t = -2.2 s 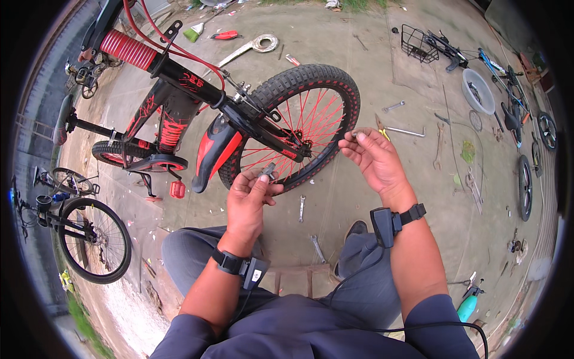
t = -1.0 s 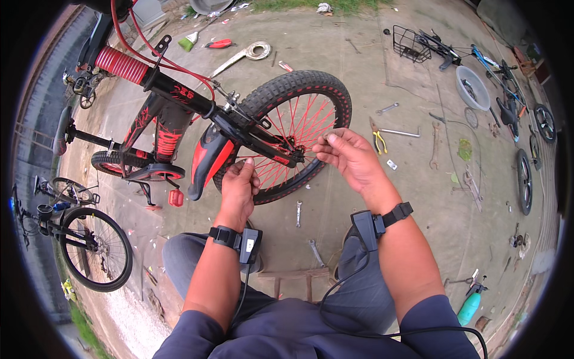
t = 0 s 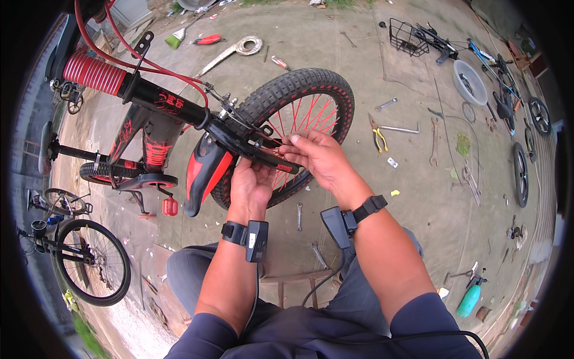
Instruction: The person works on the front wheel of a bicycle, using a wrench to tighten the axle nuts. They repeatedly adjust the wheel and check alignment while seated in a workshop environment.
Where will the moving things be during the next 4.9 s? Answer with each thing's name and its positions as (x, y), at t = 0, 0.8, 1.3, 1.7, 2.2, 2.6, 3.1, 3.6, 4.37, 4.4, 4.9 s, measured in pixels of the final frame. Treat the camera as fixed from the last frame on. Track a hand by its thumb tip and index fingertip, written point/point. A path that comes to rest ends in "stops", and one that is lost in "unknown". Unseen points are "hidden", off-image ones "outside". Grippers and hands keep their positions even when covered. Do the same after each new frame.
small metal nut: (289, 139) (275, 133) (276, 131) (275, 131) (275, 131) (276, 130) (276, 129) (274, 128) (274, 127) (274, 127) hidden
left hand: (251, 149)/(259, 147) (254, 140)/(258, 140) (254, 137)/(254, 139) (254, 137)/(255, 139) (254, 139)/(254, 140) (254, 138)/(256, 139) (253, 139)/(256, 137) (252, 139)/(254, 139) (246, 140)/(259, 132) (246, 141)/(259, 131) (241, 142)/(256, 131)
right hand: (295, 136)/(289, 138) (281, 132)/(277, 135) (282, 129)/(279, 132) (281, 130)/(276, 132) (279, 130)/(276, 132) (279, 129)/(277, 131) (280, 129)/(277, 132) (278, 129)/(275, 130) (278, 127)/(275, 129) stops

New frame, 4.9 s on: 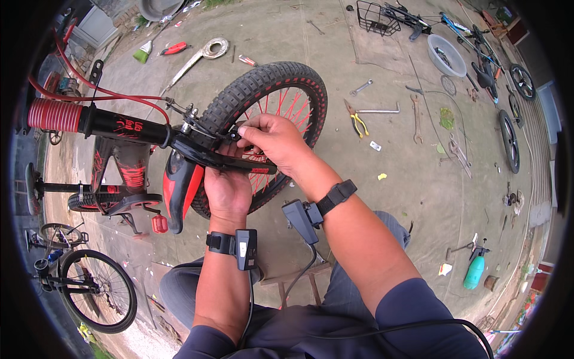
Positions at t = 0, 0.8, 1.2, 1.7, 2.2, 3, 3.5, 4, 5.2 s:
left hand: (212, 151)/(225, 137) (212, 152)/(226, 137) (212, 153)/(225, 142) (213, 153)/(226, 139) (211, 154)/(226, 139) (209, 160)/(228, 139) (212, 163)/(228, 147) (227, 173)/(230, 170) (206, 171)/(205, 164)

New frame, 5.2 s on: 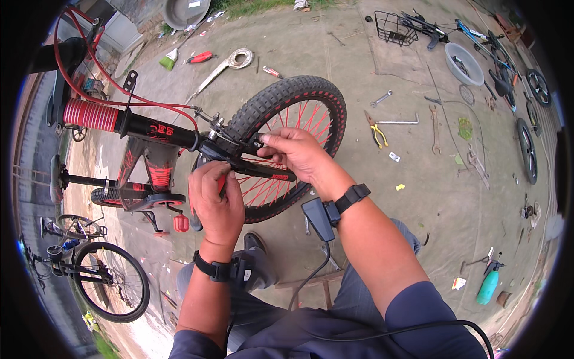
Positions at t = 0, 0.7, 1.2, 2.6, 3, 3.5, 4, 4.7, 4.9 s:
left hand: (230, 174)/(228, 167) (256, 144)/(257, 138) (256, 144)/(255, 137) (254, 147)/(253, 144) (254, 147)/(253, 147) (255, 146)/(254, 146) (244, 151)/(248, 144) (272, 146)/(273, 142) (270, 147)/(271, 143)
right hand: (265, 137)/(261, 140) (266, 135)/(262, 140) (269, 132)/(264, 136) (271, 124)/(262, 134) (271, 127)/(261, 133) (270, 124)/(262, 135) (272, 124)/(263, 134) (282, 109)/(265, 130) (283, 107)/(264, 130)

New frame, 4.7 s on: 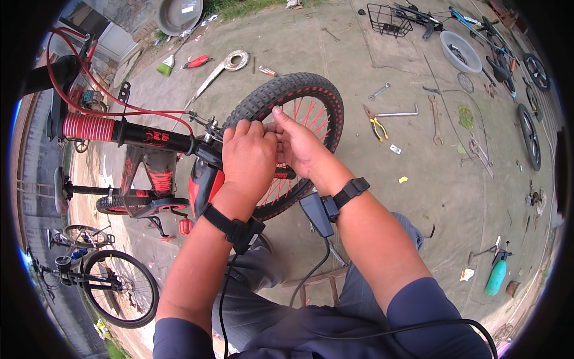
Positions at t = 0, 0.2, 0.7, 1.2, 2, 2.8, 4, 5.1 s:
left hand: (268, 146)/(269, 141) (266, 146)/(267, 142) (241, 151)/(249, 145) (253, 151)/(254, 151) (254, 148)/(254, 147) stops

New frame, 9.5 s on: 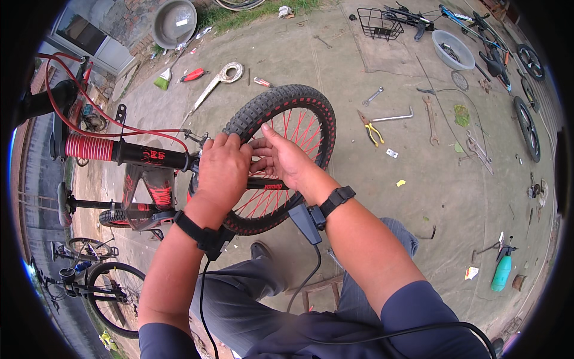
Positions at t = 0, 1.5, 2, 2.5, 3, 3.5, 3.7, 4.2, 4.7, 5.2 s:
left hand: (244, 161)/(243, 159) (237, 201)/(234, 195) (241, 177)/(244, 163) (249, 174)/(245, 160) stops
right hand: (266, 123)/(249, 147) (253, 150)/(249, 148) (249, 160)/(252, 150) (253, 163)/(256, 149) (253, 161)/(255, 149) (252, 162)/(255, 149) (254, 161)/(257, 150) (254, 160)/(260, 154) stops

